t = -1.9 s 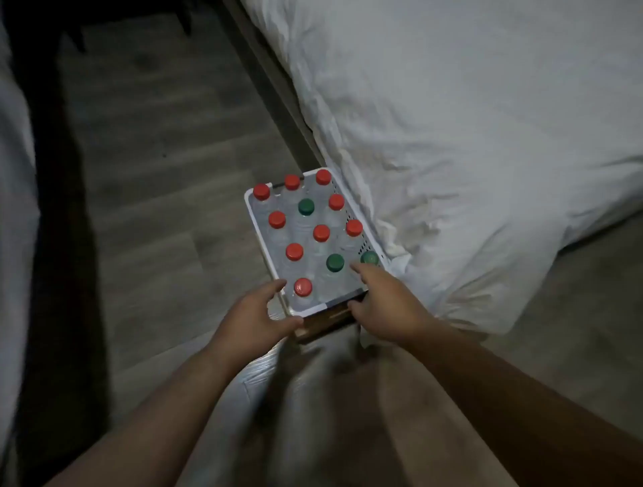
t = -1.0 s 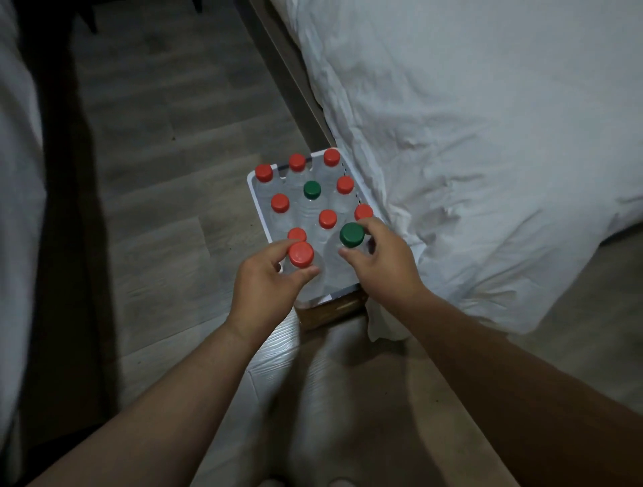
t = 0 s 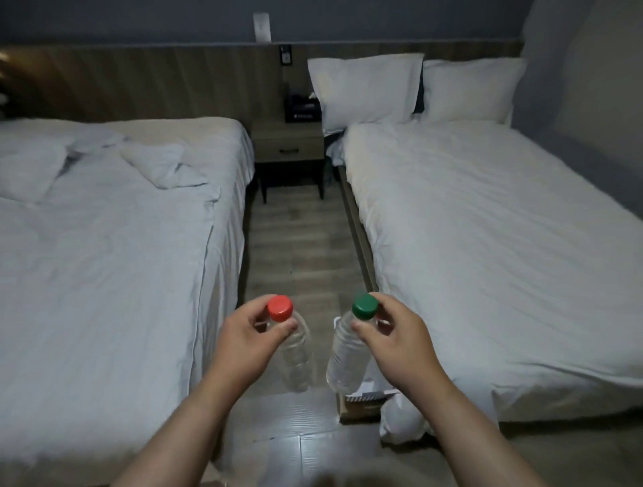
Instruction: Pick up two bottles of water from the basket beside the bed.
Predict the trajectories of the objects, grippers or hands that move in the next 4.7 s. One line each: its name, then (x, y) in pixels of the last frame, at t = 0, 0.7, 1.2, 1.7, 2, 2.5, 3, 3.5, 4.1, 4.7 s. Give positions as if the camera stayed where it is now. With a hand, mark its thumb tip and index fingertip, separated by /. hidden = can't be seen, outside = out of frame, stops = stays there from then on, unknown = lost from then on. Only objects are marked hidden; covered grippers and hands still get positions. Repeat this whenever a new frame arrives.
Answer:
red-capped water bottle: (291, 347) (186, 249) (202, 171) (235, 120) (225, 99) (229, 89) (251, 88) (252, 73) (259, 69) (261, 70)
green-capped water bottle: (351, 346) (262, 235) (257, 164) (284, 122) (272, 106) (268, 85) (282, 87) (274, 71) (282, 78) (278, 74)
left hand: (295, 324)/(295, 308) (194, 226)/(188, 210) (209, 158)/(205, 143) (235, 113)/(233, 97) (224, 92)/(223, 81) (231, 88)/(230, 78) (253, 86)/(252, 81) (252, 71)/(252, 69) (262, 74)/(261, 63) (263, 73)/(261, 67)
right hand: (351, 322)/(353, 307) (266, 213)/(257, 196) (262, 153)/(256, 134) (280, 116)/(280, 101) (270, 98)/(271, 84) (272, 85)/(272, 77) (283, 88)/(283, 79) (274, 70)/(275, 64) (281, 76)/(288, 76) (278, 76)/(277, 74)

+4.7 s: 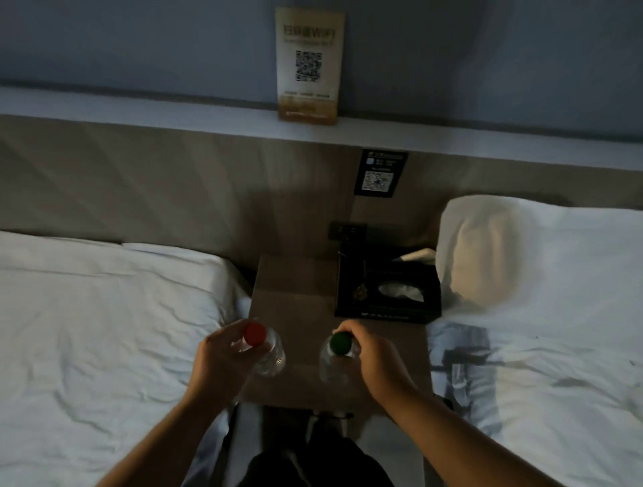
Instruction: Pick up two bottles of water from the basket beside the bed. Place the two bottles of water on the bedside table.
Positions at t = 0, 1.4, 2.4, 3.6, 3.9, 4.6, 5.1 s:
red-capped water bottle: (264, 349) (263, 252) (263, 242) hidden hidden hidden hidden
green-capped water bottle: (338, 358) (300, 262) (287, 243) hidden hidden hidden hidden
left hand: (276, 345)/(270, 324) (277, 262)/(269, 243) (268, 258)/(257, 239) outside outside unknown
right hand: (337, 350)/(334, 336) (294, 265)/(302, 249) (275, 250)/(301, 235) outside unknown

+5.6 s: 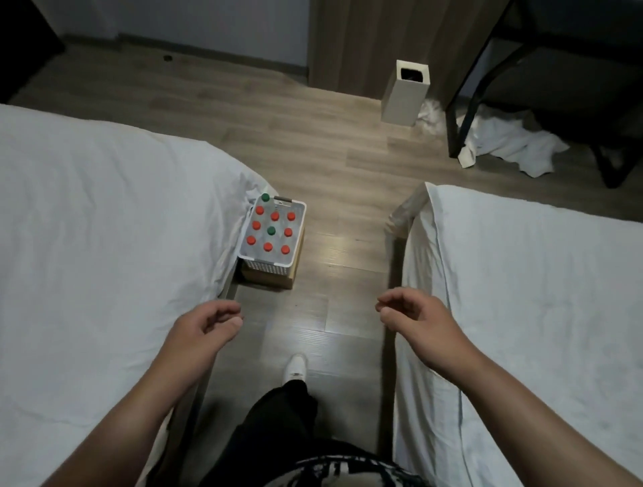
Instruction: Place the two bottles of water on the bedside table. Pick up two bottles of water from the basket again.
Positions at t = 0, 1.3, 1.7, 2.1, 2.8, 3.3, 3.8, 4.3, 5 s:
red-capped water bottle: (291, 219) (291, 219) (291, 219) (291, 219) (291, 219) (291, 219) (291, 219) (294, 215) (312, 164)
green-capped water bottle: (265, 200) (265, 200) (265, 200) (265, 200) (265, 200) (265, 200) (265, 200) (271, 201) (282, 153)
left hand: (240, 321)/(247, 306) (366, 95)/(361, 95) (315, 64)/(310, 59) (261, 55)/(254, 47) (316, 83)/(310, 77) (344, 142)/(344, 143) (300, 195)/(292, 204) (293, 210)/(289, 216) (308, 165)/(305, 160)
right hand: (380, 309)/(375, 300) (422, 80)/(419, 72) (386, 59)/(383, 54) (338, 45)/(333, 42) (283, 36)/(279, 36) (290, 116)/(285, 122) (277, 186)/(266, 193) (276, 200)/(269, 204) (282, 151)/(273, 156)

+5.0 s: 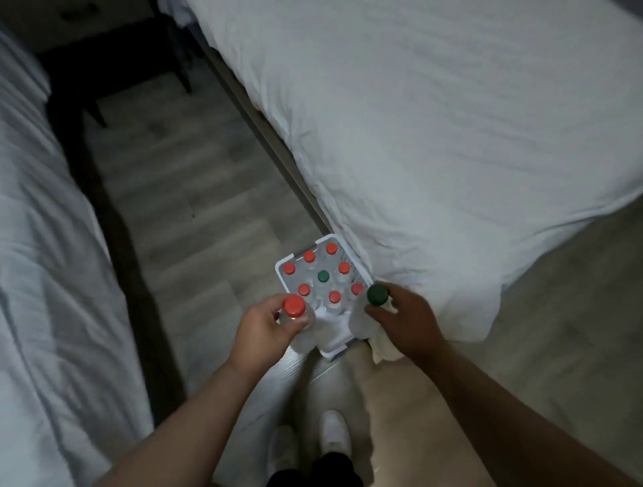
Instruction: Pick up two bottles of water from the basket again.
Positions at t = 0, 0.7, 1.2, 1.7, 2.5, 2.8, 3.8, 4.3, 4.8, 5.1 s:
red-capped water bottle: (299, 323) hidden hidden outside outside outside outside outside outside outside
green-capped water bottle: (368, 312) outside outside outside outside outside outside outside outside outside
right hand: (366, 309)/(367, 288) (288, 447)/(258, 435) outside outside outside outside outside outside outside outside

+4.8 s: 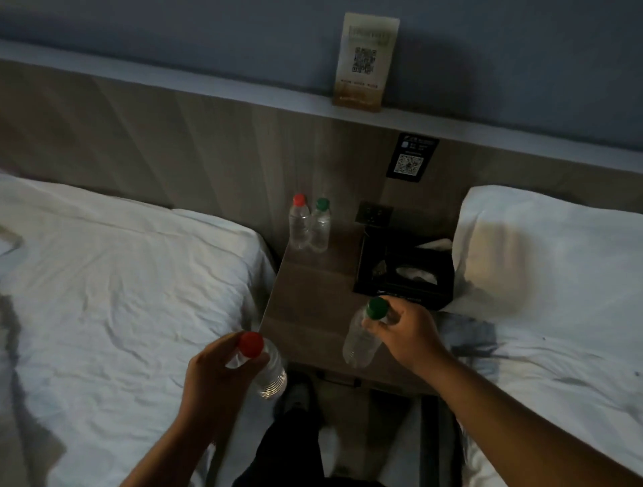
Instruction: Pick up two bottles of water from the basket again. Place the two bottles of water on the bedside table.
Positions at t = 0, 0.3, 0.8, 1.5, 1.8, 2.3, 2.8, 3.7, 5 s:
red-capped water bottle: (263, 365) (258, 272) (293, 223) (300, 228) (298, 231) (298, 227) (298, 225) (295, 230) (338, 207)
green-capped water bottle: (366, 333) (334, 270) (333, 226) (336, 231) (336, 230) (338, 219) (339, 217) (341, 220) (379, 210)
left hand: (270, 361)/(262, 338) (270, 285)/(263, 262) (301, 238)/(298, 224) (311, 248)/(302, 223) (308, 247)/(302, 232) (307, 245)/(296, 221) (307, 243)/(300, 214) (302, 249)/(296, 235) (431, 301)/(437, 286)
right hand: (363, 322)/(367, 307) (341, 276)/(347, 266) (337, 237)/(343, 229) (328, 249)/(340, 231) (328, 245)/(342, 229) (329, 230)/(347, 217) (332, 230)/(348, 217) (329, 234)/(346, 232) (537, 403)/(532, 401)

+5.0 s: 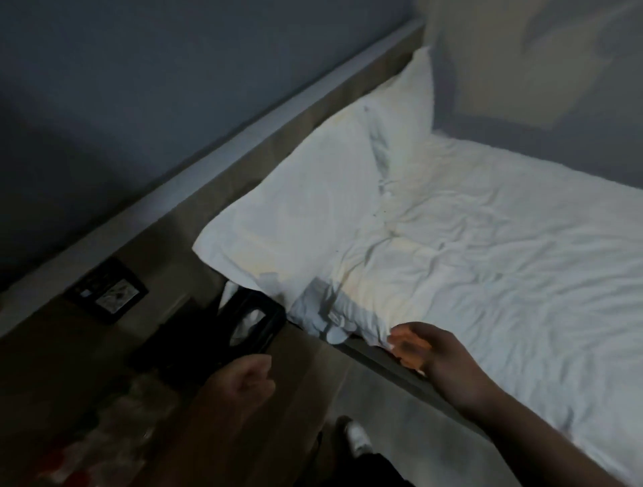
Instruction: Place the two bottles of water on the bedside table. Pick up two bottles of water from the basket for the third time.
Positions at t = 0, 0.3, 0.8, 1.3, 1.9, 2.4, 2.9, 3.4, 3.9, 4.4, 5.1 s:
left hand: (284, 384)/(271, 360) (365, 424)/(362, 387) outside outside outside unknown
right hand: (393, 346)/(391, 349) (525, 436)/(519, 423) outside outside unknown

